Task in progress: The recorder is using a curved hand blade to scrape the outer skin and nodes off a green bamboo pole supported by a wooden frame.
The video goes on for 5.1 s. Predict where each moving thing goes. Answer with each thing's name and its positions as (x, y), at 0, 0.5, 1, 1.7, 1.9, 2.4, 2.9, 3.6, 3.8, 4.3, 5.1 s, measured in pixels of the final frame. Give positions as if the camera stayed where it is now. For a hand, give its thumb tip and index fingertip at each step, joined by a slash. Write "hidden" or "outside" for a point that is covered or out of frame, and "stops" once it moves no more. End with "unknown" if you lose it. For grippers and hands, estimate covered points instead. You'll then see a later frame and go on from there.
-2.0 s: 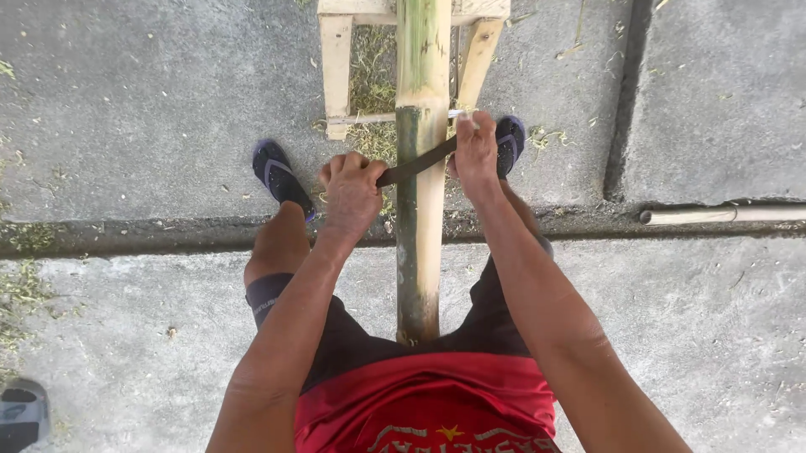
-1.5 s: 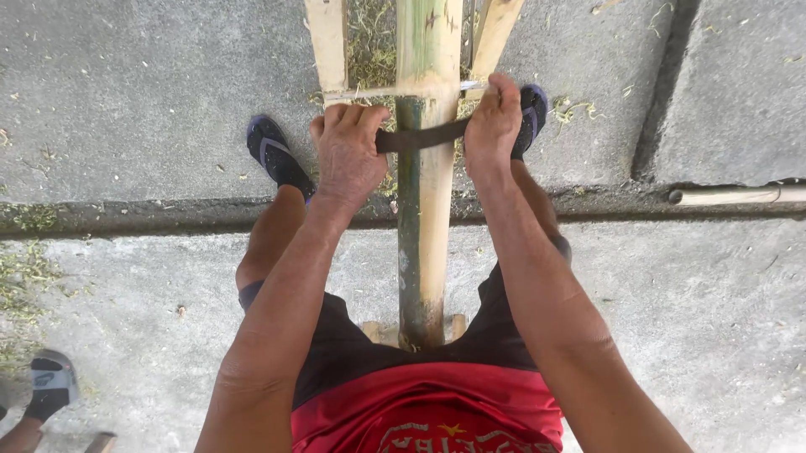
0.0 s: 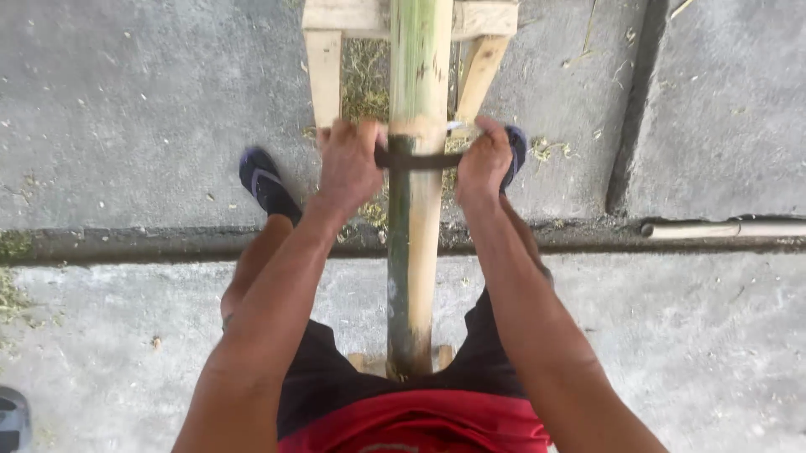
curved metal hand blade: (416, 161) (413, 149) (414, 143) (412, 126) (415, 148) (416, 158) (417, 139) (415, 143) (418, 127) (420, 146) (416, 134)
left hand: (397, 146)/(383, 139) (379, 145)/(382, 127) (377, 135)/(379, 126) (370, 121)/(378, 110) (369, 138)/(379, 128) (392, 141)/(385, 137) (383, 121)/(393, 118) (394, 122)/(387, 120) (395, 100)/(394, 106) (403, 119)/(398, 118) (382, 121)/(390, 115)
right hand: (484, 124)/(473, 110) (489, 119)/(480, 112) (485, 116)/(480, 94) (489, 102)/(486, 107) (486, 123)/(478, 101) (485, 111)/(477, 107) (472, 119)/(469, 106) (468, 116)/(458, 107) (458, 109)/(459, 95) (460, 120)/(454, 106) (477, 102)/(470, 88)

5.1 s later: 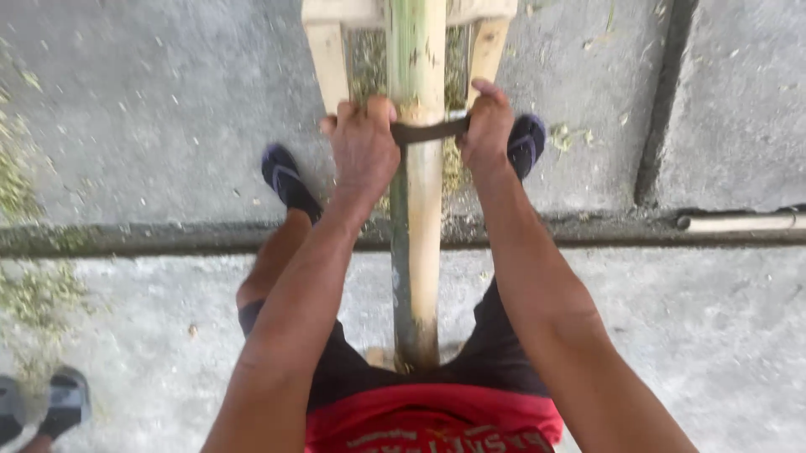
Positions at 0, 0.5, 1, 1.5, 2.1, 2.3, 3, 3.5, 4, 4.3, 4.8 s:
curved metal hand blade: (422, 133) (425, 135) (424, 135) (425, 135) (412, 99) (418, 110) (418, 104) (355, 164) (430, 82) (435, 104) (282, 210)
left hand: (382, 122)/(389, 117) (393, 120)/(389, 120) (380, 129)/(386, 123) (382, 125)/(386, 118) (389, 121)/(378, 120) (396, 130)/(381, 126) (399, 117)/(387, 121) (329, 203)/(331, 211) (403, 99)/(391, 96) (406, 109)/(393, 106) (272, 257)/(276, 260)
right hand: (488, 97)/(481, 82) (484, 102)/(479, 82) (500, 82)/(494, 83) (509, 90)/(497, 74) (458, 84)/(461, 88) (464, 89)/(466, 93) (469, 91)/(471, 114) (489, 94)/(510, 75) (486, 69)/(487, 62) (488, 99)/(488, 105) (456, 84)/(475, 69)

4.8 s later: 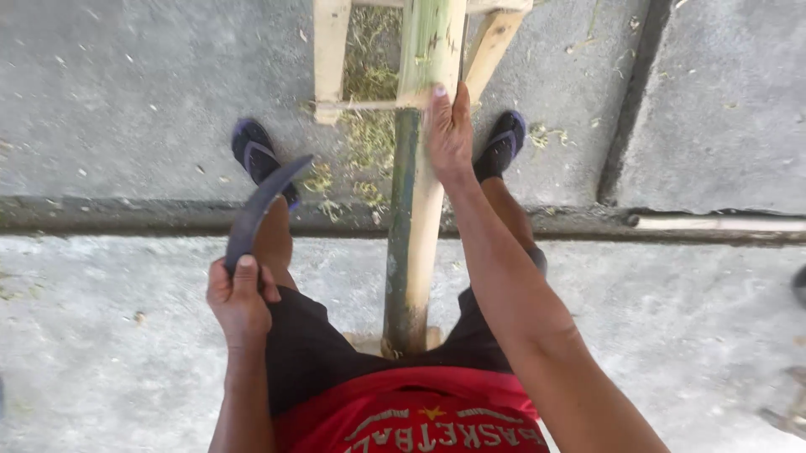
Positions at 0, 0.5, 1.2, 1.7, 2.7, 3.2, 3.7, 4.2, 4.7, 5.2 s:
curved metal hand blade: (256, 205) (246, 175) (268, 174) (266, 169) (282, 239) (348, 218) (364, 222) (375, 219) (375, 221) (383, 224)
green bamboo pole: (421, 118) (421, 118) (421, 118) (421, 118) (428, 110) (426, 111) (426, 94) (427, 83) (423, 84) (431, 82)
left hand: (245, 256)/(248, 259) (245, 232)/(251, 234) (271, 219)/(270, 224) (271, 213)/(270, 220) (311, 293)/(309, 288) (375, 249)/(371, 247) (375, 246)/(376, 244) (383, 237)/(389, 235) (381, 241)/(387, 244) (389, 246)/(387, 246)
right hand: (442, 89)/(453, 77) (433, 97)/(460, 67) (361, 279)/(359, 253) (412, 233)/(405, 200) (399, 265)/(448, 231) (396, 269)/(441, 239) (396, 256)/(435, 231) (383, 240)/(434, 205) (385, 245)/(430, 196) (403, 247)/(423, 189)

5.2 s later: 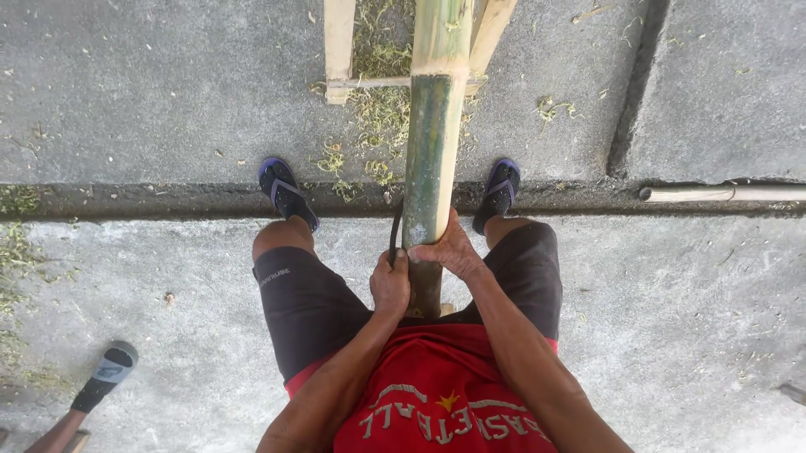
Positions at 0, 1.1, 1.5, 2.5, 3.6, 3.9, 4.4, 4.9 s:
curved metal hand blade: (394, 230) (395, 222) (348, 186) (371, 159) (428, 54) (415, 33) (420, 29) (420, 36)
green bamboo pole: (437, 92) (439, 93) (436, 103) (443, 52) (459, 48) stops
left hand: (400, 251)/(398, 252) (402, 239)/(395, 237) (359, 217)/(362, 220) (352, 201)/(357, 209) (407, 69)/(395, 81) (395, 49)/(382, 59) (396, 49)/(380, 59) (396, 60)/(381, 71)
right hand: (413, 253)/(433, 195) (414, 244)/(426, 199) (399, 260)/(437, 227) (416, 221)/(442, 193) (460, 56)/(465, 58) (472, 31)/(477, 36) (473, 22)/(481, 29) (475, 29)/(483, 38)

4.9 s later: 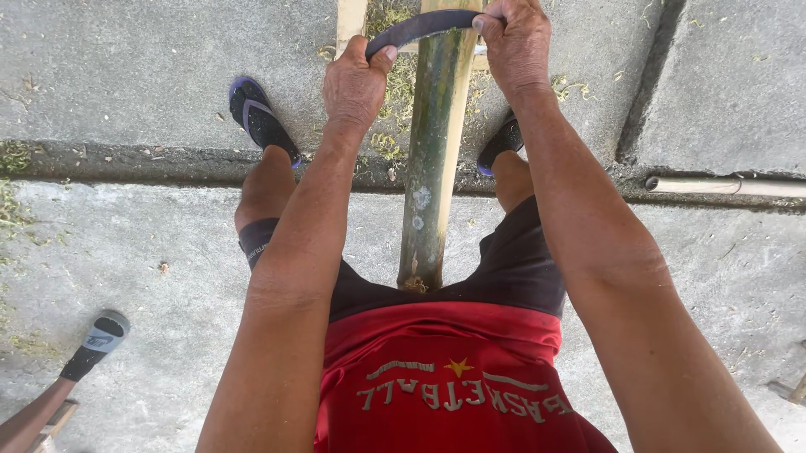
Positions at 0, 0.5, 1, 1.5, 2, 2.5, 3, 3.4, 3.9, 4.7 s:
curved metal hand blade: (417, 25) (412, 134) (441, 35) (442, 31) (449, 33) (438, 60) (437, 64) (438, 94) (437, 92) (437, 61)
left hand: (390, 51)/(375, 62) (384, 141)/(369, 147) (429, 41)/(407, 49) (426, 38)/(413, 32) (431, 36)/(416, 28) (429, 67)/(408, 71) (429, 65)/(408, 72) (427, 100)/(404, 104) (424, 82)/(406, 95) (423, 62)/(408, 79)
right hand: (477, 19)/(486, 30) (462, 132)/(468, 132) (480, 29)/(494, 34) (479, 26)/(484, 22) (481, 26)/(489, 27) (470, 57)/(493, 76) (469, 57)/(489, 74) (469, 94)/(485, 106) (472, 75)/(489, 97) (470, 51)/(489, 74)

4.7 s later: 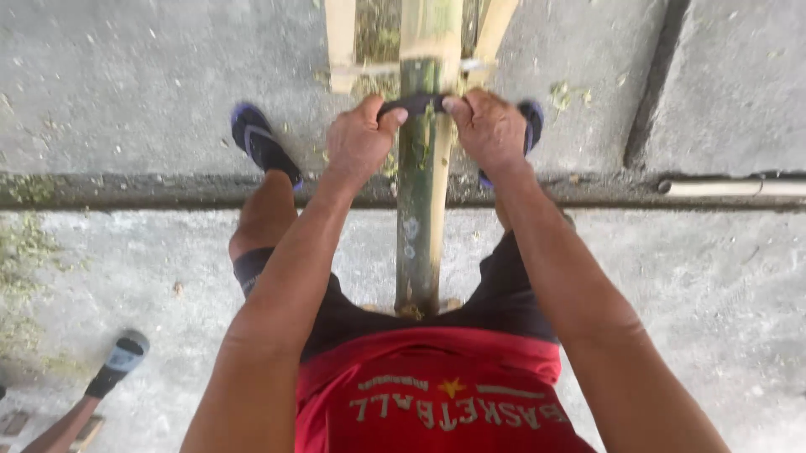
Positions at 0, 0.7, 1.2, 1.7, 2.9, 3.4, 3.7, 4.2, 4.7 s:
curved metal hand blade: (417, 103) (414, 91) (408, 84) (407, 103) (410, 180) (411, 112) (407, 123) (408, 112) (411, 162)
left hand: (402, 107)/(389, 121) (397, 103)/(386, 113) (390, 114)/(379, 125) (385, 132)/(376, 145) (391, 188)/(379, 193) (391, 107)/(375, 117) (385, 126)/(370, 136) (389, 126)/(374, 133) (391, 169)/(376, 175)
right hand: (449, 92)/(471, 110) (447, 85)/(470, 99) (443, 66)/(463, 77) (436, 92)/(449, 99) (448, 171)/(457, 174) (455, 92)/(470, 107) (449, 102)/(464, 120) (449, 101)/(465, 118) (447, 154)/(459, 161)

